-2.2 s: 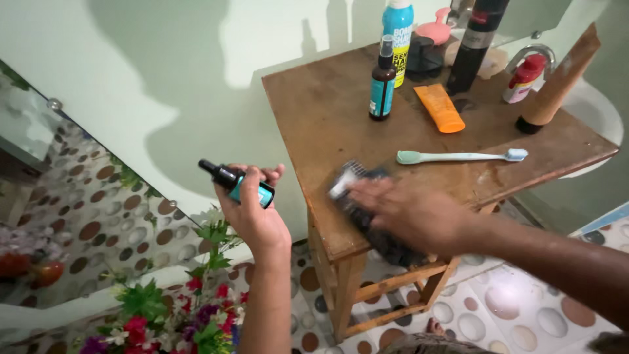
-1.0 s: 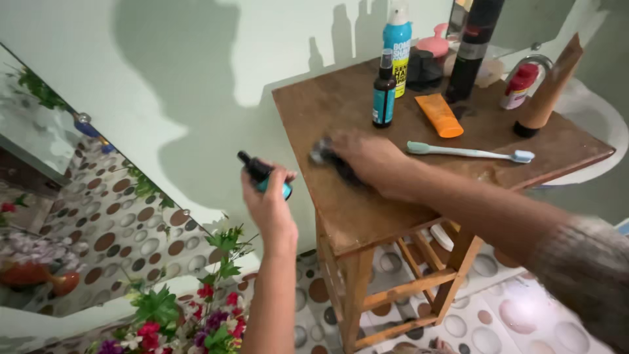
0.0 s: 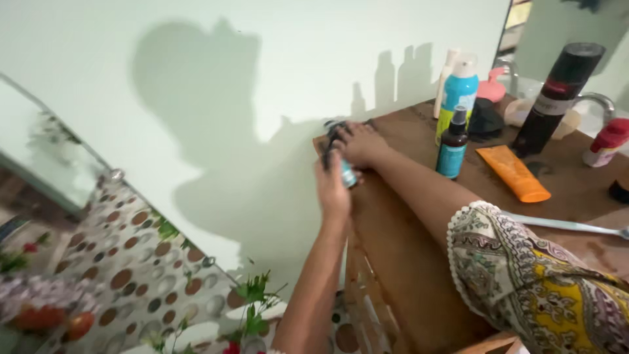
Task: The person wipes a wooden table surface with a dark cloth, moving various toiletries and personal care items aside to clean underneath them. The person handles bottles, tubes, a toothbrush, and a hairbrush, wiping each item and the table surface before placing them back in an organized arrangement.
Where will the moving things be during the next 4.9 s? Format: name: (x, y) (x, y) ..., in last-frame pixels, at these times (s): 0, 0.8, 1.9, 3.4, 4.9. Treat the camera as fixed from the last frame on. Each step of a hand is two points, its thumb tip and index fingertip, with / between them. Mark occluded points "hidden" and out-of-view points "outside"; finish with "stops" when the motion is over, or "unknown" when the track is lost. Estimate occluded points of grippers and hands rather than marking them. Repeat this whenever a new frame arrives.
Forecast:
dark patterned cloth: (339, 133) (405, 215) (502, 119) (363, 117) (352, 105)
small dropper bottle with teal label: (343, 169) (371, 161) (432, 197) stops
blue and yellow spray can: (457, 98) (457, 98) (454, 90) (365, 103) (355, 170)
left hand: (333, 153)/(337, 152) (385, 160)/(382, 156) (474, 85)/(449, 70) (355, 120)/(356, 101) (339, 114)/(347, 105)
right hand: (341, 154)/(337, 135) (404, 224)/(408, 195) (537, 98)/(537, 88) (379, 92)/(387, 62) (382, 95)/(376, 72)

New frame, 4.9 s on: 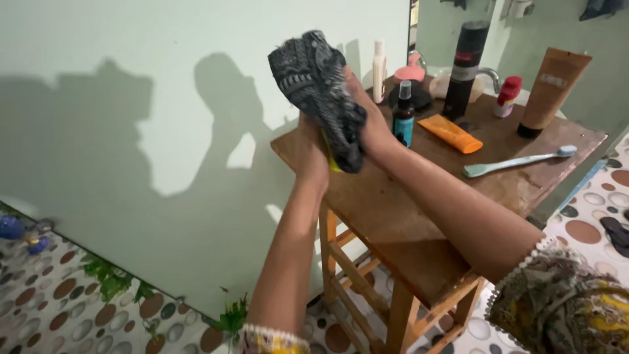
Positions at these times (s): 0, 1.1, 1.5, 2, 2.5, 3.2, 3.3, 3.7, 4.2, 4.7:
dark patterned cloth: (319, 96) (329, 202) (314, 196) (317, 201) (336, 182) (378, 108) (370, 115) (385, 99) (376, 123) (403, 135)
blue and yellow spray can: (331, 157) (302, 118) (299, 122) (302, 118) (305, 114) stops
dark spray bottle with teal label: (403, 118) (403, 118) (403, 118) (403, 118) (403, 118) (385, 89) (384, 78) (377, 85) (365, 81) (372, 90)
left hand: (308, 108)/(310, 101) (305, 116)/(292, 96) (307, 124)/(285, 104) (319, 137)/(278, 110) (301, 126)/(273, 113) (382, 98)/(376, 81) (392, 109)/(387, 83) (358, 92)/(385, 94) (345, 83)/(363, 72) (352, 85)/(369, 78)
right hand: (347, 80)/(332, 66) (332, 185)/(330, 178) (307, 179)/(325, 158) (308, 204)/(316, 167) (337, 158)/(317, 150) (387, 99)/(394, 74) (374, 106)/(375, 71) (400, 81)/(395, 66) (379, 105)/(369, 98) (397, 110)/(392, 89)

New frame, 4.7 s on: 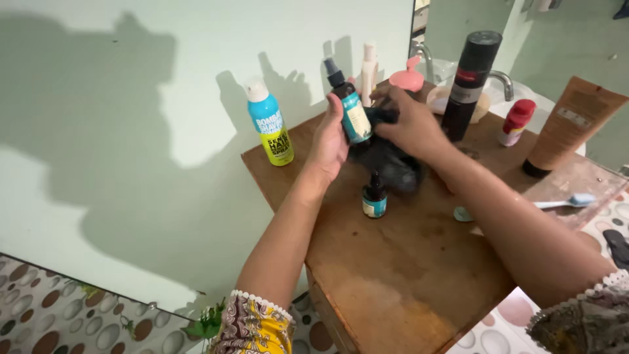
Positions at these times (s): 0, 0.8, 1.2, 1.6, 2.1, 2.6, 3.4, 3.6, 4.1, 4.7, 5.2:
dark patterned cloth: (388, 157) (366, 124) (387, 114) (356, 135) (373, 133) (397, 118) (406, 126) (428, 119) (349, 127) (368, 114) (374, 105)
small dropper bottle with teal label: (374, 199) (374, 199) (374, 199) (374, 199) (374, 199) (374, 199) (394, 172) (396, 139) (342, 103) (356, 119) (369, 134)
dark spray bottle with teal label: (350, 106) (358, 92) (382, 90) (331, 100) (319, 102) (310, 103) (316, 114) stops
left hand: (327, 97)/(353, 84) (340, 106)/(368, 101) (376, 105)/(373, 91) (318, 93)/(327, 75) (357, 112)/(369, 107) (324, 109)/(297, 89) (362, 110)/(362, 108) (370, 129)/(399, 154) (344, 109)/(362, 98) (346, 110)/(363, 92) (352, 109)/(380, 100)
right hand: (383, 127)/(379, 100) (364, 96)/(373, 51) (391, 79)/(399, 80) (354, 119)/(357, 93) (379, 106)/(378, 91) (406, 100)/(403, 90) (389, 152)/(389, 141) (404, 105)/(400, 103) (354, 133)/(356, 101) (368, 108)/(373, 81) (370, 97)/(383, 96)

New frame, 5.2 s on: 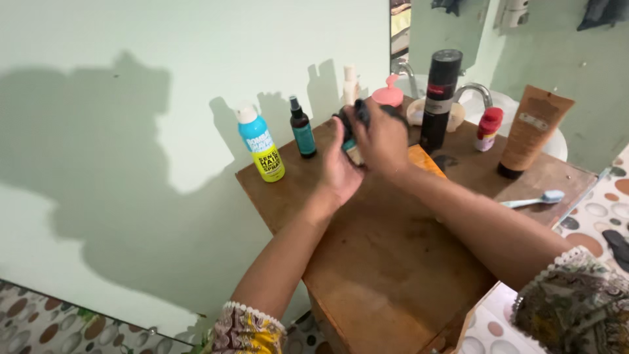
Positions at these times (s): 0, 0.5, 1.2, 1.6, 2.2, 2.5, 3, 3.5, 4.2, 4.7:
dark patterned cloth: (354, 120) (339, 135) (368, 150) (344, 158) (376, 110) (371, 88) (373, 114) (373, 118) (364, 112) (333, 140)
small dropper bottle with teal label: (352, 146) (324, 138) (342, 135) (300, 172) (298, 177) stops
white lotion bottle: (351, 87) (351, 87) (351, 87) (351, 87) (352, 88) (357, 74) (382, 153) (373, 169) (361, 117) (314, 114)
left hand: (334, 124)/(359, 115) (305, 118)/(327, 115) (342, 119)/(344, 115) (306, 156)/(296, 146) (360, 94)/(347, 74) (364, 102)/(347, 98) (382, 164)/(371, 145) (355, 143)/(373, 150) (348, 117)/(357, 110) (293, 115)/(320, 101)
right hand: (349, 113)/(361, 111) (337, 135)/(340, 130) (356, 129)/(351, 138) (344, 164)/(346, 152) (375, 113)/(391, 95) (375, 102)/(388, 70) (357, 112)/(376, 116) (364, 109)/(362, 106) (364, 107)/(368, 73) (333, 149)/(319, 133)

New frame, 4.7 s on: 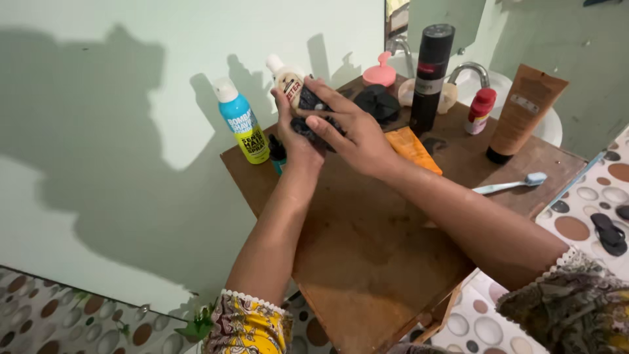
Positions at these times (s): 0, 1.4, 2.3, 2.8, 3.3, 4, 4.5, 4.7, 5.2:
dark patterned cloth: (314, 118) (322, 116) (325, 140) (279, 121) (274, 92) (305, 96) (298, 99) (298, 91) (312, 136)
small dropper bottle with teal label: (278, 157) (278, 157) (278, 157) (278, 157) (278, 157) (278, 157) (278, 157) (278, 157) (295, 151)
blue and yellow spray can: (242, 123) (242, 123) (242, 123) (242, 123) (264, 107) (269, 112) stops
white lotion bottle: (292, 88) (293, 93) (237, 101) (224, 143) (237, 133) (244, 127) stops
left hand: (276, 90)/(305, 76) (288, 87)/(308, 66) (223, 100)/(203, 70) (223, 136)/(207, 128) (241, 128)/(223, 115) (262, 144)/(230, 121) (263, 153)/(230, 124) stops
right hand: (314, 127)/(300, 110) (327, 119)/(319, 92) (322, 114)/(317, 102) (254, 107)/(238, 80) (248, 84)/(246, 60) (281, 78)/(270, 62) (278, 91)/(290, 74) (280, 79)/(292, 64) (294, 129)/(294, 119)

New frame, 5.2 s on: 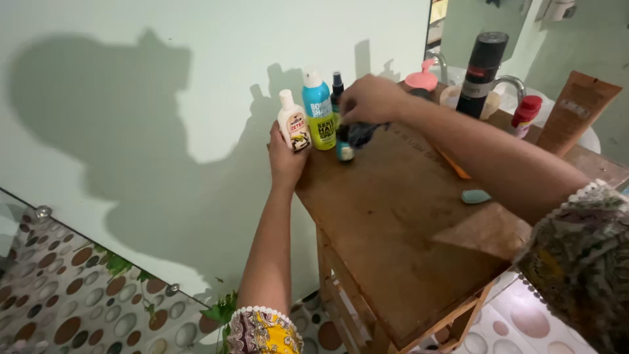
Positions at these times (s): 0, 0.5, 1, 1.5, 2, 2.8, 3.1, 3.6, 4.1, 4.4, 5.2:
dark patterned cloth: (362, 132) (387, 115) (372, 102) (484, 68) (406, 93) (386, 68) (382, 103) (434, 74) (422, 80) (428, 30) (362, 44)
small dropper bottle with teal label: (345, 145) (367, 125) (362, 111) (366, 107) (371, 101) stops
tall black aerosol can: (480, 79) (480, 79) (480, 79) (474, 87) (410, 62) (380, 60) (374, 71) (419, 95) (442, 78) (457, 67) (384, 76)
left hand: (311, 145)/(282, 119) (312, 146)/(283, 120) (315, 143)/(277, 117) (404, 122)/(389, 85) (396, 98)/(414, 87) (366, 91)/(388, 80) (374, 99)/(390, 83) (410, 117)/(399, 82) (404, 124)/(407, 93) (411, 115)/(390, 87) (381, 113)/(375, 102)
right hand: (346, 123)/(346, 115) (368, 107)/(371, 98) (364, 90)/(362, 77) (457, 57)/(487, 25) (394, 84)/(409, 38) (390, 102)/(412, 57) (419, 131)/(407, 90) (460, 81)/(442, 76) (445, 87)/(437, 60) (441, 43)/(458, 15) (370, 35)/(379, 9)

